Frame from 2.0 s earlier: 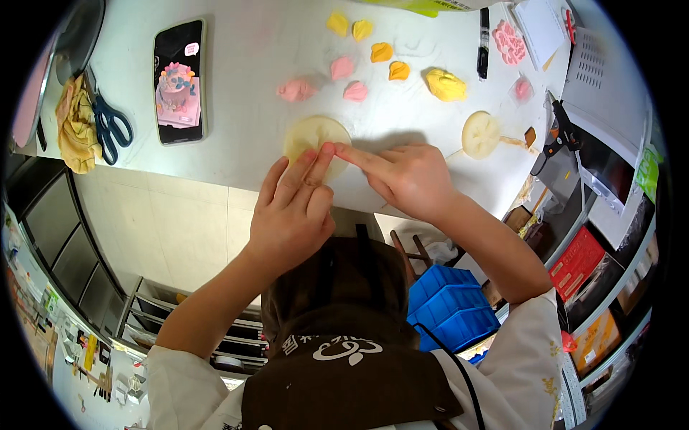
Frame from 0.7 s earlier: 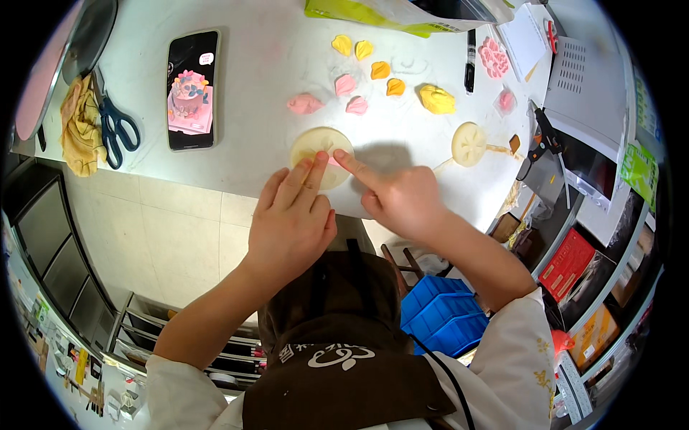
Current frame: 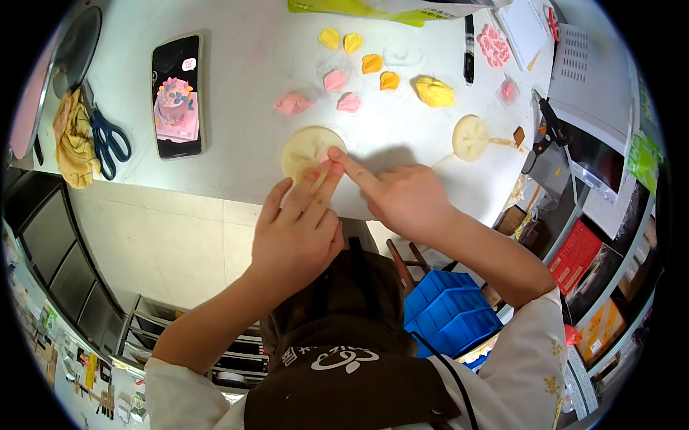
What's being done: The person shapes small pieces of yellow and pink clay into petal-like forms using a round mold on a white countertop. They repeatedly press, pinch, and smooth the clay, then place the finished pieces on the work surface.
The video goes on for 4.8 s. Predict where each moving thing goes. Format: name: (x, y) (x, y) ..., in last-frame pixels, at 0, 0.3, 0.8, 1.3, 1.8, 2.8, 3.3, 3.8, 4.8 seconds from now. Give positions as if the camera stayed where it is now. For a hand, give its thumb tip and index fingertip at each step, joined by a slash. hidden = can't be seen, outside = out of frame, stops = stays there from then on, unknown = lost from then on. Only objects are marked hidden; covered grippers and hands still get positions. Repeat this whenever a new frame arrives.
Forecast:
pink clay petal: (327, 159) (331, 158) (330, 159) (324, 162) (330, 161) (332, 160) (329, 162) (334, 158) (315, 169)
left hand: (327, 220)/(318, 222) (317, 211)/(311, 215) (313, 217)/(308, 219) (307, 219)/(303, 220) (312, 220)/(306, 224) (319, 212)/(313, 209) (316, 198)/(313, 189) (331, 183)/(324, 128) (323, 191)/(308, 135)
right hand: (378, 195)/(338, 148) (376, 199)/(348, 145) (376, 190)/(339, 143) (373, 202)/(331, 152) (371, 190)/(333, 148) (370, 197)/(339, 154) (365, 190)/(332, 150) (361, 178)/(355, 146) (331, 181)/(348, 121)

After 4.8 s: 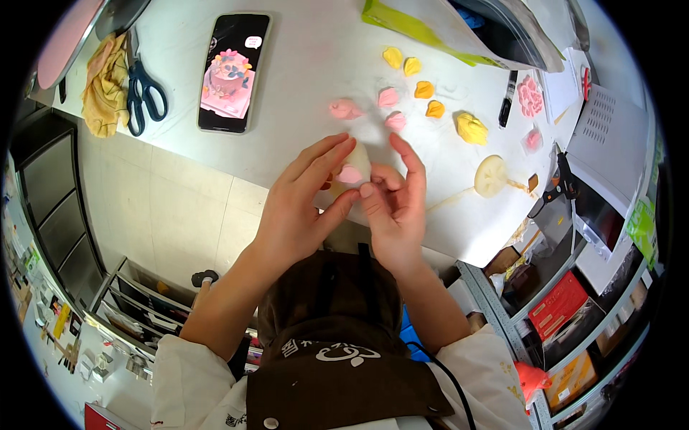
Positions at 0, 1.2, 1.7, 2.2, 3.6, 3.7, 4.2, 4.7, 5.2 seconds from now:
large round cream silicone mold: (351, 166) (342, 199) (339, 174) stops
pink clay petal: (349, 174) (354, 183) (366, 178) (406, 138) stops
lump of pink clay: (344, 109) (344, 109) (344, 109) (351, 112) (337, 103) (337, 103) (329, 104) stops
small piece of pink clay: hidden hidden hidden hidden (374, 185) (370, 186) (350, 216) (352, 207) (354, 193)
left hand: (353, 197)/(353, 142) (335, 189)/(350, 169) (359, 174)/(367, 170) (343, 129)/(353, 102) (337, 113)/(339, 93) (334, 111)/(339, 90) (341, 221)/(356, 199) (345, 217)/(356, 195) (345, 199)/(342, 190)
right hand: (363, 189)/(390, 137) (365, 180)/(373, 137) (374, 182)/(376, 164) (423, 146)/(424, 141) (378, 198)/(367, 186) (372, 197)/(361, 185) (356, 212)/(344, 218) (350, 210)/(346, 211) (358, 203)/(358, 194)

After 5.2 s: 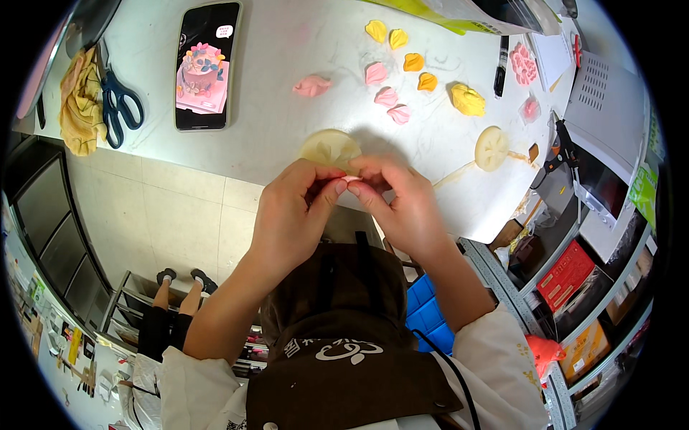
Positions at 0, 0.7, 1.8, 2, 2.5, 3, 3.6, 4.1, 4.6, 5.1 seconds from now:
lump of pink clay: (312, 86) (312, 86) (312, 86) (319, 88) (343, 169) (328, 108) (317, 97) stops
small piece of pink clay: (350, 178) (340, 161) (346, 154) (345, 154) (345, 154) (345, 154) (344, 157) (349, 154) (339, 161) (338, 158)
left hand: (340, 186)/(337, 177) (333, 215)/(336, 210) (321, 189)/(318, 178) (314, 101)/(313, 75) (339, 177)/(348, 147) (326, 122)/(327, 107) (311, 197)/(329, 169) (337, 216)/(335, 209) (332, 225)/(327, 214) (334, 239)/(330, 233)
right hand: (355, 188)/(354, 179) (354, 160)/(355, 153) (378, 166)/(359, 142) (351, 109)/(356, 102) (351, 164)/(350, 175) (406, 138)/(410, 136) (356, 169)/(347, 156) (377, 192)/(357, 154) (369, 206)/(345, 154) (377, 199)/(346, 147)

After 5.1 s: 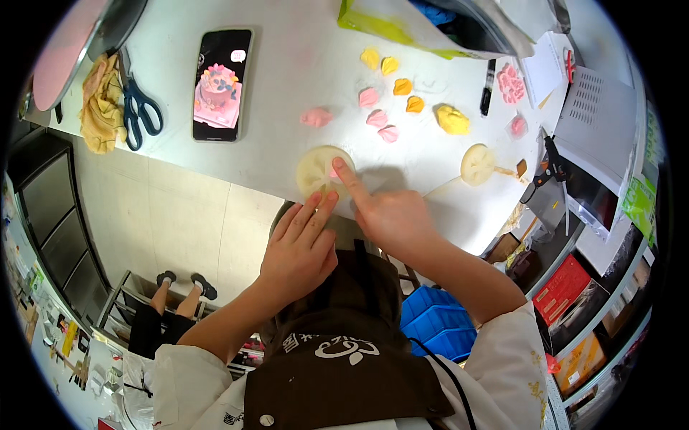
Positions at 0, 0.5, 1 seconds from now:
left hand: (329, 243)/(325, 238) (333, 230)/(328, 226) (326, 220)/(321, 215)
right hand: (370, 209)/(342, 161) (370, 202)/(338, 165) (380, 200)/(345, 162)

